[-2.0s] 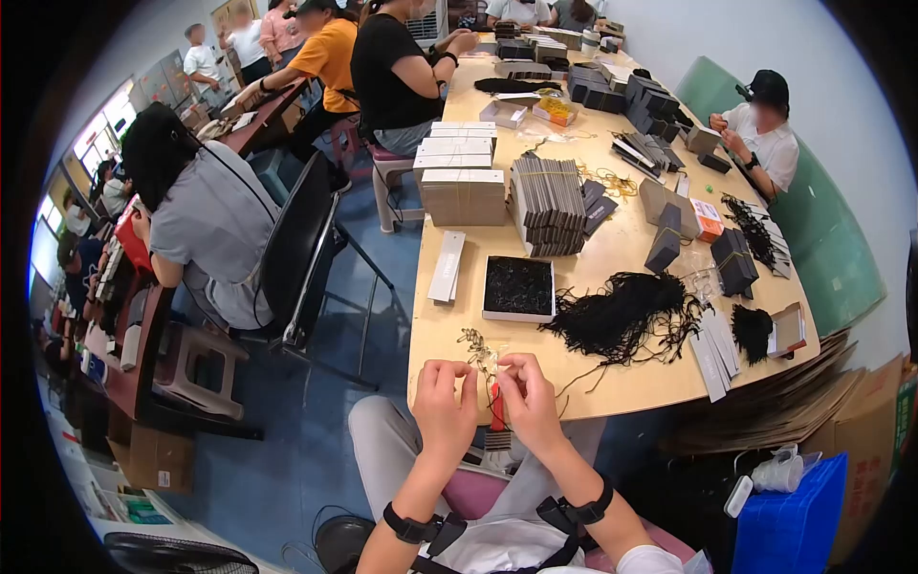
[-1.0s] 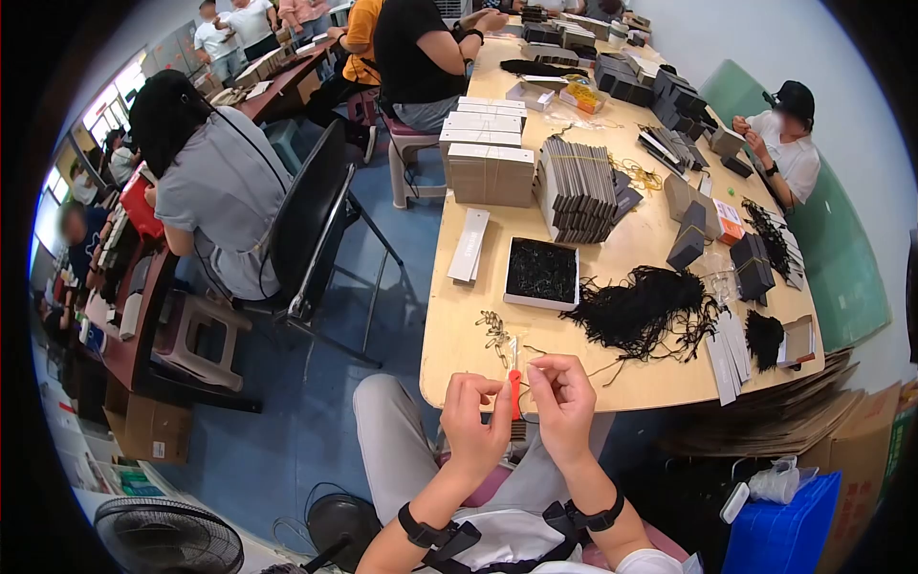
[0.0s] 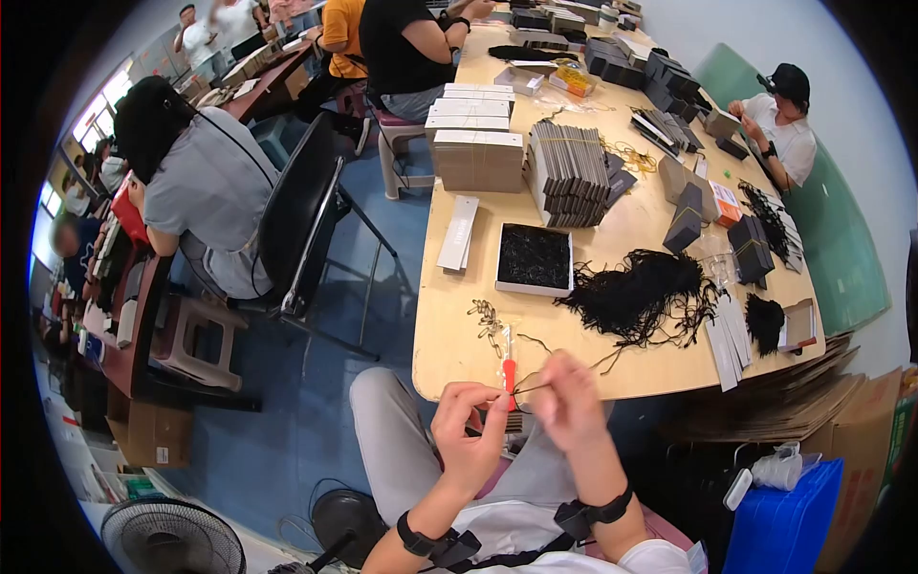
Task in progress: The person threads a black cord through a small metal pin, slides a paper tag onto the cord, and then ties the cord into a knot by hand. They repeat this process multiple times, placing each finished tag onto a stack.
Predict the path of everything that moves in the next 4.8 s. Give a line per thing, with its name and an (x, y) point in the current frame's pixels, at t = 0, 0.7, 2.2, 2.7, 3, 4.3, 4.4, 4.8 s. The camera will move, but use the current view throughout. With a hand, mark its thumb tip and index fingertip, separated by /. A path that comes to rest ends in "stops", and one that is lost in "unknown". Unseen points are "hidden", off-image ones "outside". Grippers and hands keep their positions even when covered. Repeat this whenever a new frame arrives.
black cord: (529, 387) (537, 412) (507, 473) (510, 493) (510, 475) (496, 463) stops
small metal pin: (505, 395) hidden hidden hidden hidden hidden hidden (491, 496)
left hand: (503, 399)/(499, 397) (482, 428)/(478, 426) (509, 475)/(508, 473) (509, 488)/(513, 491) (504, 474)/(507, 467) (503, 468)/(501, 457) (507, 475)/(505, 465) (499, 472)/(502, 464)
right hand: (562, 364)/(550, 376) (562, 347)/(561, 337) (518, 464)/(519, 447) (521, 484)/(516, 474) (519, 476)/(518, 468) (520, 459)/(522, 454) (521, 462)/(525, 455) (515, 472)/(512, 464)

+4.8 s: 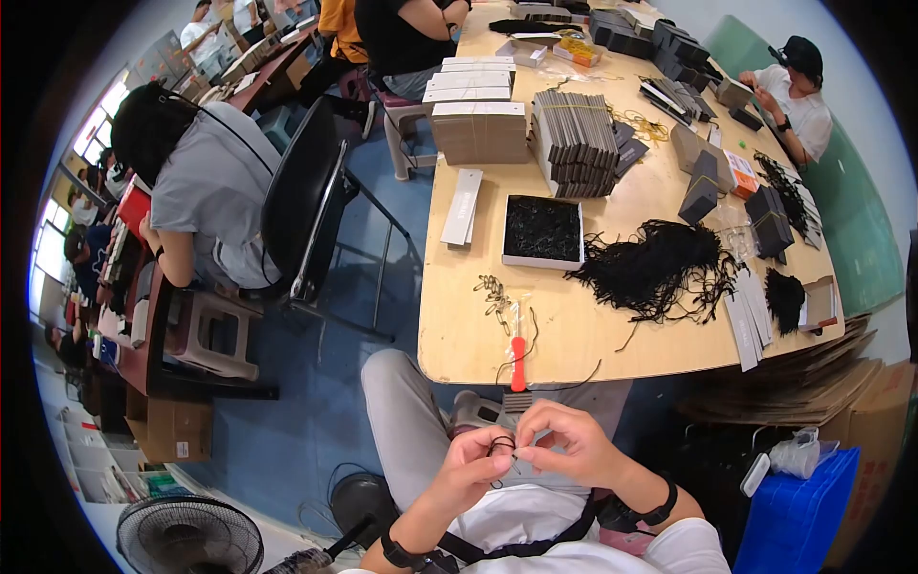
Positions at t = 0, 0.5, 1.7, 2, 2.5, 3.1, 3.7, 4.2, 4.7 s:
left hand: (506, 458)/(509, 450) (508, 457)/(507, 448) (497, 446)/(499, 439) (500, 438)/(498, 432) (504, 440)/(500, 434) (498, 435)/(508, 433) (498, 438)/(506, 431) (504, 434)/(505, 427) (512, 442)/(509, 434)
right hand: (521, 458)/(519, 450) (523, 454)/(521, 447) (519, 446)/(513, 433) (515, 442)/(518, 432) (523, 438)/(526, 429) (517, 436)/(518, 426) (522, 434)/(513, 422) (532, 433)/(525, 418) (535, 441)/(528, 435)

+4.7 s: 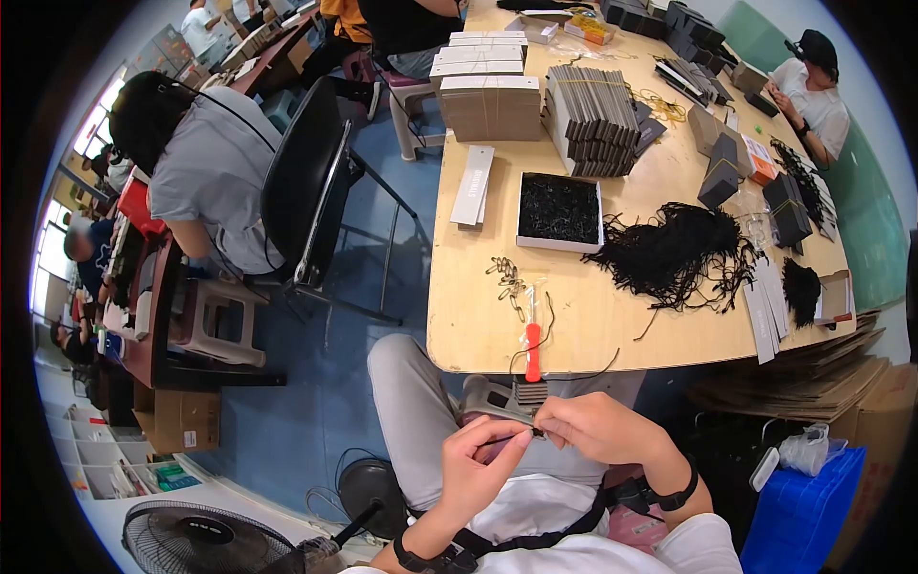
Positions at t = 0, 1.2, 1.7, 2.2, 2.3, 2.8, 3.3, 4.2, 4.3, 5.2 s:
black cord: (534, 430) (534, 429) (535, 441) (553, 457) (555, 448) (550, 433) (561, 424) (549, 431) (545, 434) (556, 460)
gray paper tag: hidden (561, 429) (582, 441) (607, 449) (612, 441) (633, 426) (638, 417) (584, 427) (581, 428) (574, 469)
left hand: (526, 437)/(524, 429) (523, 436)/(530, 429) (525, 440)/(522, 422) (531, 463)/(529, 448) (531, 455)/(532, 443) (492, 432)/(489, 418) (508, 430)/(506, 401) (528, 438)/(525, 433) (532, 436)/(524, 432) (549, 473)/(547, 464)
right hand: (551, 435)/(544, 428) (545, 432)/(544, 422) (544, 442)/(540, 430) (575, 457)/(578, 450) (581, 452)/(583, 444) (610, 428)/(610, 419) (619, 419)/(621, 415) (563, 431)/(561, 431) (563, 432)/(561, 431) (567, 473)/(588, 465)

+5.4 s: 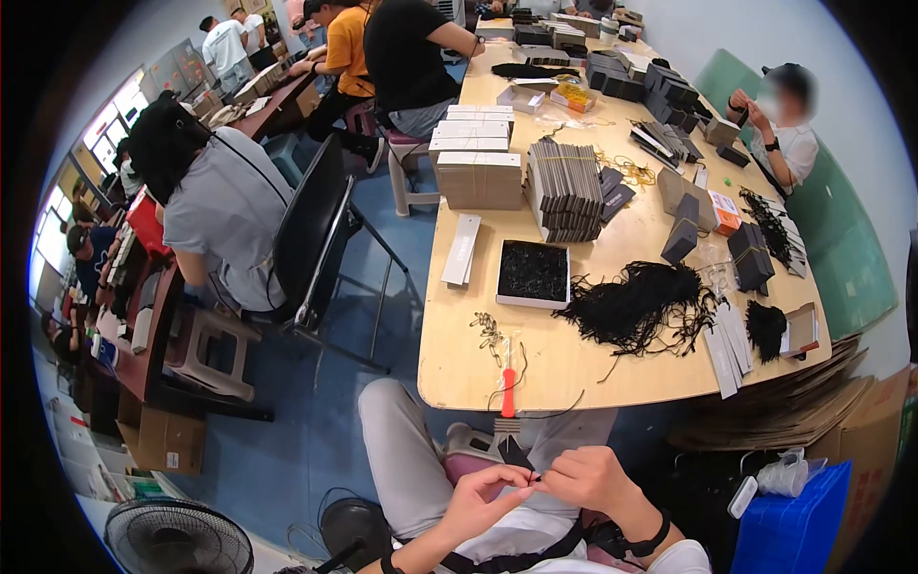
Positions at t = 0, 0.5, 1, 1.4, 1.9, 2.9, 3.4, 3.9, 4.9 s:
black cord: (534, 478) (534, 485) (520, 485) (519, 481) (516, 463) (707, 322) hidden hidden hidden
black cord: (498, 412) (498, 412) (498, 412) (498, 412) (498, 412) (498, 412) (498, 412) (497, 396) (514, 377)
gray paper tag: (541, 478) (543, 478) (543, 486) (555, 490) (548, 487) (713, 359) (715, 368) stops
left hand: (526, 494)/(527, 485) (528, 495)/(536, 486) (521, 495)/(530, 477) (510, 480)/(512, 467) (508, 447)/(494, 439) (634, 399)/(630, 369) (458, 386)/(458, 373) (468, 359)/(465, 348) (498, 377)/(489, 377)
right hand: (539, 485)/(562, 482) (522, 487)/(543, 475) (533, 493)/(538, 485) (529, 496)/(533, 486) (522, 502)/(521, 478) (720, 376)/(725, 367) (614, 384)/(616, 365) (521, 355)/(529, 346) (520, 371)/(523, 354)

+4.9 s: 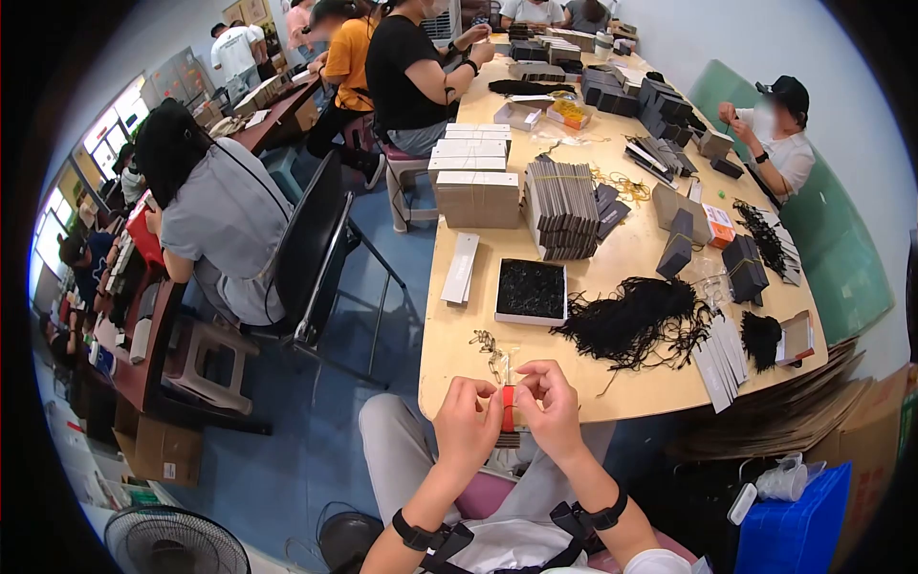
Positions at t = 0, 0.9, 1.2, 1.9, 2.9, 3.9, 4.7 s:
black cord: (514, 393) (502, 399) (501, 400) (538, 395) (514, 447) (523, 457) (531, 479)
small metal pin: (499, 389) (500, 391) (501, 395) (503, 430) hidden hidden hidden
gray paper tag: hidden hidden hidden hidden (566, 468) (534, 463) (547, 478)
left hand: (497, 393)/(489, 393) (498, 400)/(491, 400) (499, 400)/(495, 399) (500, 434)/(494, 434) (493, 455)/(501, 448) (521, 471)/(517, 464) (533, 486)/(528, 481)
right hand: (519, 387)/(522, 370) (511, 393)/(511, 386) (510, 396)/(509, 394) (599, 364)/(583, 342) (542, 468)/(545, 461) (537, 479)/(538, 475) (529, 491)/(536, 474)

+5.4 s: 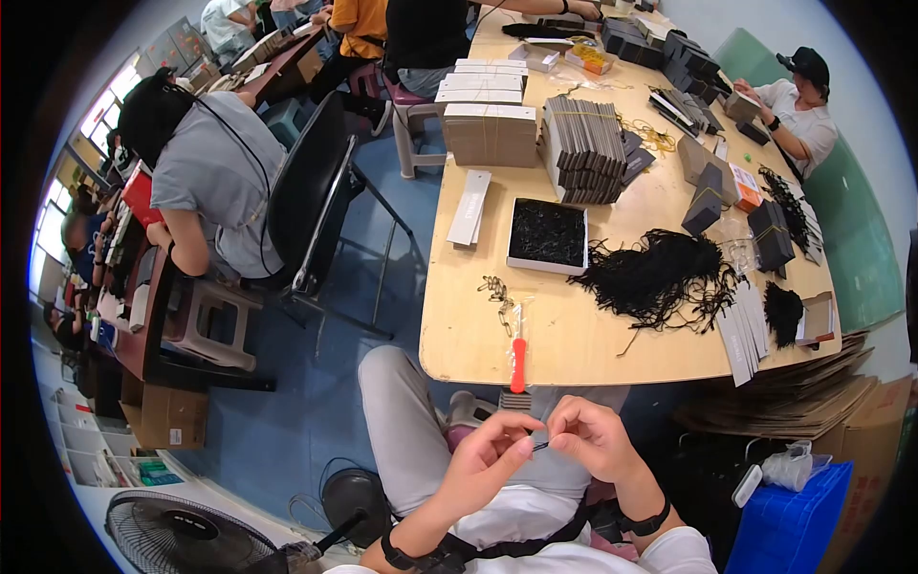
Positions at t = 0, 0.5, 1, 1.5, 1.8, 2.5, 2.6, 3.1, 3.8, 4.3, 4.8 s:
black cord: (539, 446) (527, 439) (524, 450) (526, 463) (515, 455) (506, 437) (508, 434) (516, 420) stops
small metal pin: hidden (501, 479) (502, 481) (502, 484) (503, 485) hidden hidden hidden (489, 472) (494, 473) (489, 464)
left hand: (532, 443)/(538, 423) (516, 438)/(526, 433) (525, 457)/(526, 453) (523, 465)/(525, 458) (508, 463)/(519, 456) (516, 444)/(514, 432) (517, 441)/(516, 427) (516, 427)/(510, 419) (509, 424)/(516, 420) stops
right hand: (550, 442)/(553, 435) (536, 443)/(544, 438) (538, 445)/(540, 443) (536, 455)/(535, 450) (529, 456)/(533, 448) (531, 442)/(530, 428) (531, 438)/(531, 425) (530, 425)/(534, 416) (528, 424)/(533, 419) (533, 426)/(524, 408) (533, 422)/(527, 407)

